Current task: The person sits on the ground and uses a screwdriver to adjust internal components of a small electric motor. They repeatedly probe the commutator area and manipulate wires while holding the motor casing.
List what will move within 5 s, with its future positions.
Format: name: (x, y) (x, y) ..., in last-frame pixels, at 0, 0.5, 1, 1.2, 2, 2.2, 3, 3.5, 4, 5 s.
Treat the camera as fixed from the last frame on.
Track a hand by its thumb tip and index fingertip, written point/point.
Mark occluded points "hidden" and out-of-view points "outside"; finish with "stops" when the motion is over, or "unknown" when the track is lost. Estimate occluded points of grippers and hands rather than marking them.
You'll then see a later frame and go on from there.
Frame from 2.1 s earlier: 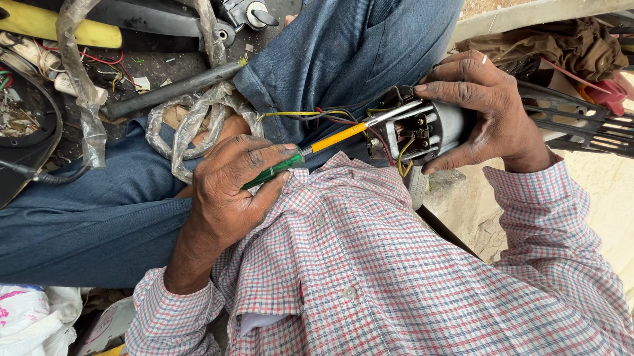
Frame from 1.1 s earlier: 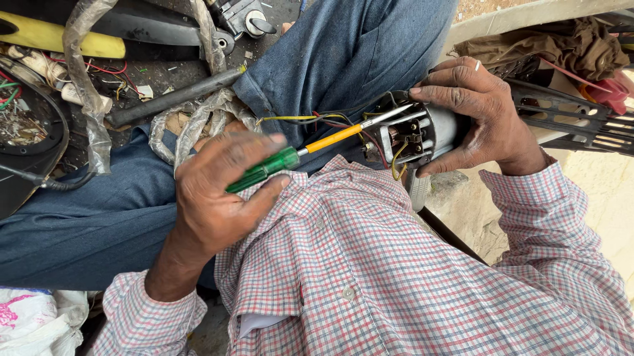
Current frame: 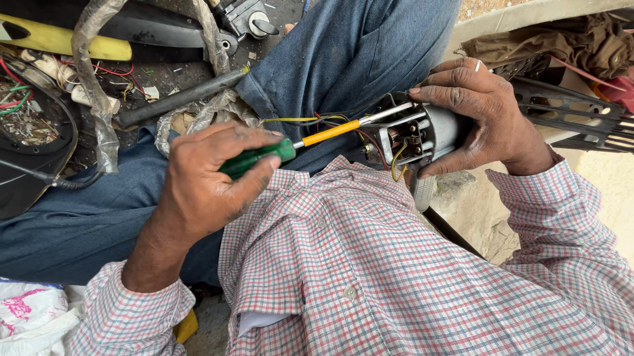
screwdriver with green handle and yellow shaft: (312, 139) (314, 142) (312, 138) (313, 143) (316, 147) (317, 149) (306, 146) (310, 153) (308, 145) (312, 150)
left hand: (272, 157)/(273, 138) (270, 156)/(265, 123) (278, 166)/(272, 138) (273, 162)/(279, 148) (278, 171)/(285, 155) (279, 172)/(282, 141) (286, 154)/(275, 117) (284, 157)/(286, 149) (292, 169)/(289, 153) (282, 156)/(283, 138)

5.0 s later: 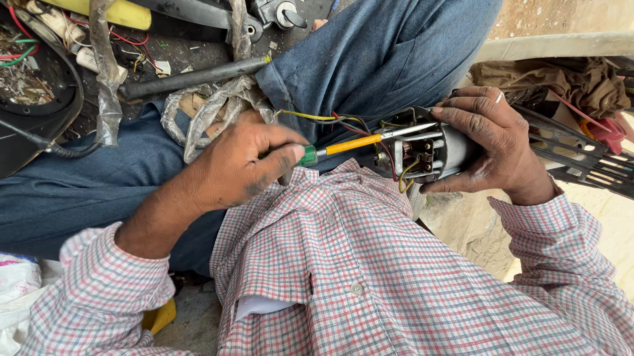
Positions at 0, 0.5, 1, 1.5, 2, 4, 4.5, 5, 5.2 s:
screwdriver with green handle and yellow shaft: (335, 149) (335, 137) (167, 89) (190, 92) stops
small silver electric motor with wires: (428, 150) (426, 145) (438, 128) (427, 127) (431, 109) (441, 105) stops
left hand: (299, 151)/(301, 134) (308, 159)/(307, 129) (165, 120)/(147, 99) (170, 117)/(169, 97) (265, 123)/(253, 78) unknown
right hand: (424, 192)/(437, 112) (421, 190)/(434, 107) (451, 174)/(451, 85) (428, 154)/(451, 78) (428, 154)/(464, 57) (442, 138)/(452, 50) (439, 141)/(448, 51) stops

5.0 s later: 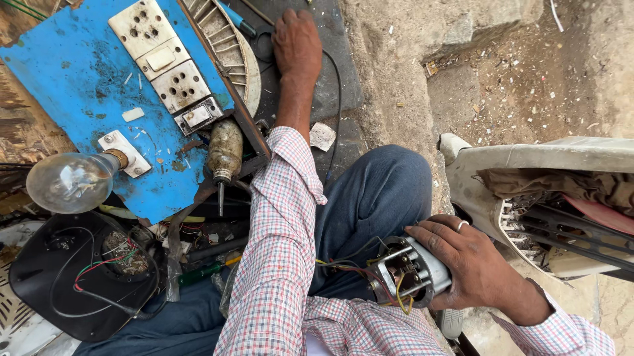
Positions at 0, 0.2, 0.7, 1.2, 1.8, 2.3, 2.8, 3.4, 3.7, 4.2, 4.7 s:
small silver electric motor with wires: (410, 273) (410, 275) (410, 277) (415, 282) (415, 280) (412, 283) (410, 287) stops
left hand: (310, 6)/(306, 5) (315, 0)/outside (322, 81)/(328, 67) (333, 154)/(335, 147) (292, 158)/(296, 130) (321, 154)/(315, 136) (230, 122)/(230, 115) (249, 177)/(243, 167) (279, 229)/(275, 223) (411, 322)/(420, 320) (418, 332)/(440, 324)
right hand: (418, 303)/(410, 228) (418, 306)/(410, 230) (422, 310)/(415, 233) (428, 318)/(419, 237) (428, 310)/(416, 234) (427, 307)/(411, 235) (425, 313)/(410, 241) (421, 317)/(409, 242) (414, 326)/(409, 251) (410, 321)/(410, 247) (403, 316)/(405, 250)

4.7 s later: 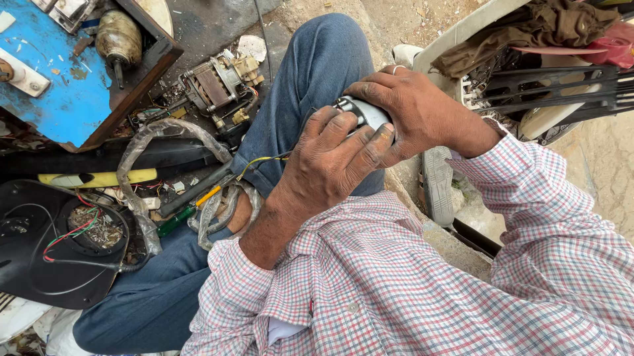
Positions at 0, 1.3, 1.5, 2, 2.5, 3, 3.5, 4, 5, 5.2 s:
screwdriver with green handle and yellow shaft: (202, 200) (202, 200) (202, 200) (202, 200) (202, 200) (199, 199) (192, 206) (285, 218) (286, 204) (287, 202)
small silver electric motor with wires: (361, 123) (366, 136) (364, 133) (366, 132) (368, 125) (365, 132) stops
left hand: (375, 155)/(388, 130) (360, 149)/(369, 134) (361, 143)/(369, 127) (363, 145)/(377, 132) (375, 154)/(386, 137) (204, 206)/(193, 185) (178, 240)/(164, 228) (253, 257)/(243, 226) (258, 239)/(249, 209) (260, 237)/(252, 208)
right hand: (369, 165)/(347, 93) (363, 174)/(355, 112) (364, 173)/(354, 108) (365, 173)/(353, 106) (373, 156)/(363, 110) (373, 162)/(378, 137) (366, 164)/(376, 142) (365, 165)/(372, 149) (368, 164)/(377, 147) (368, 165)/(378, 147)

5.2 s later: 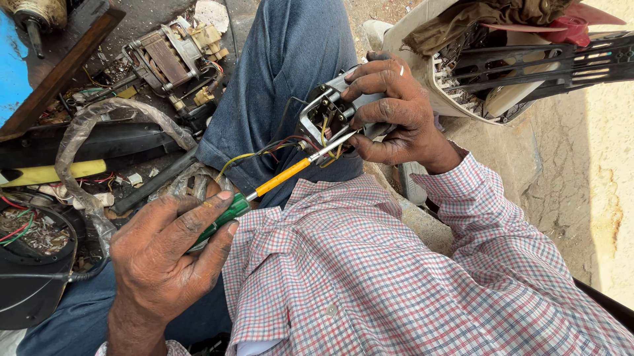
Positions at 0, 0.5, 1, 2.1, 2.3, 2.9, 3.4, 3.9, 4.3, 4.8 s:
left hand: (236, 228)/(226, 197) (237, 231)/(224, 193) (233, 228)/(216, 185) (231, 217)/(231, 186) (226, 215)/(227, 182) (220, 205)/(221, 180) (218, 210)/(222, 190) (225, 206)/(223, 178) (217, 217)/(225, 196) (242, 210)/(241, 183)

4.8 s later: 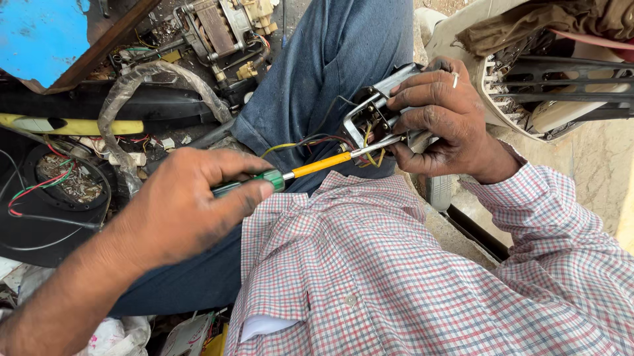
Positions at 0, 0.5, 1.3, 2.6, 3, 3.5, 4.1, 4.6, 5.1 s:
left hand: (279, 191)/(279, 164) (264, 204)/(271, 177) (269, 207)/(264, 173) (286, 187)/(281, 171) (280, 204)/(269, 169) (273, 211)/(264, 177) (269, 197)/(272, 165) (282, 202)/(278, 172) (283, 194)/(274, 168)

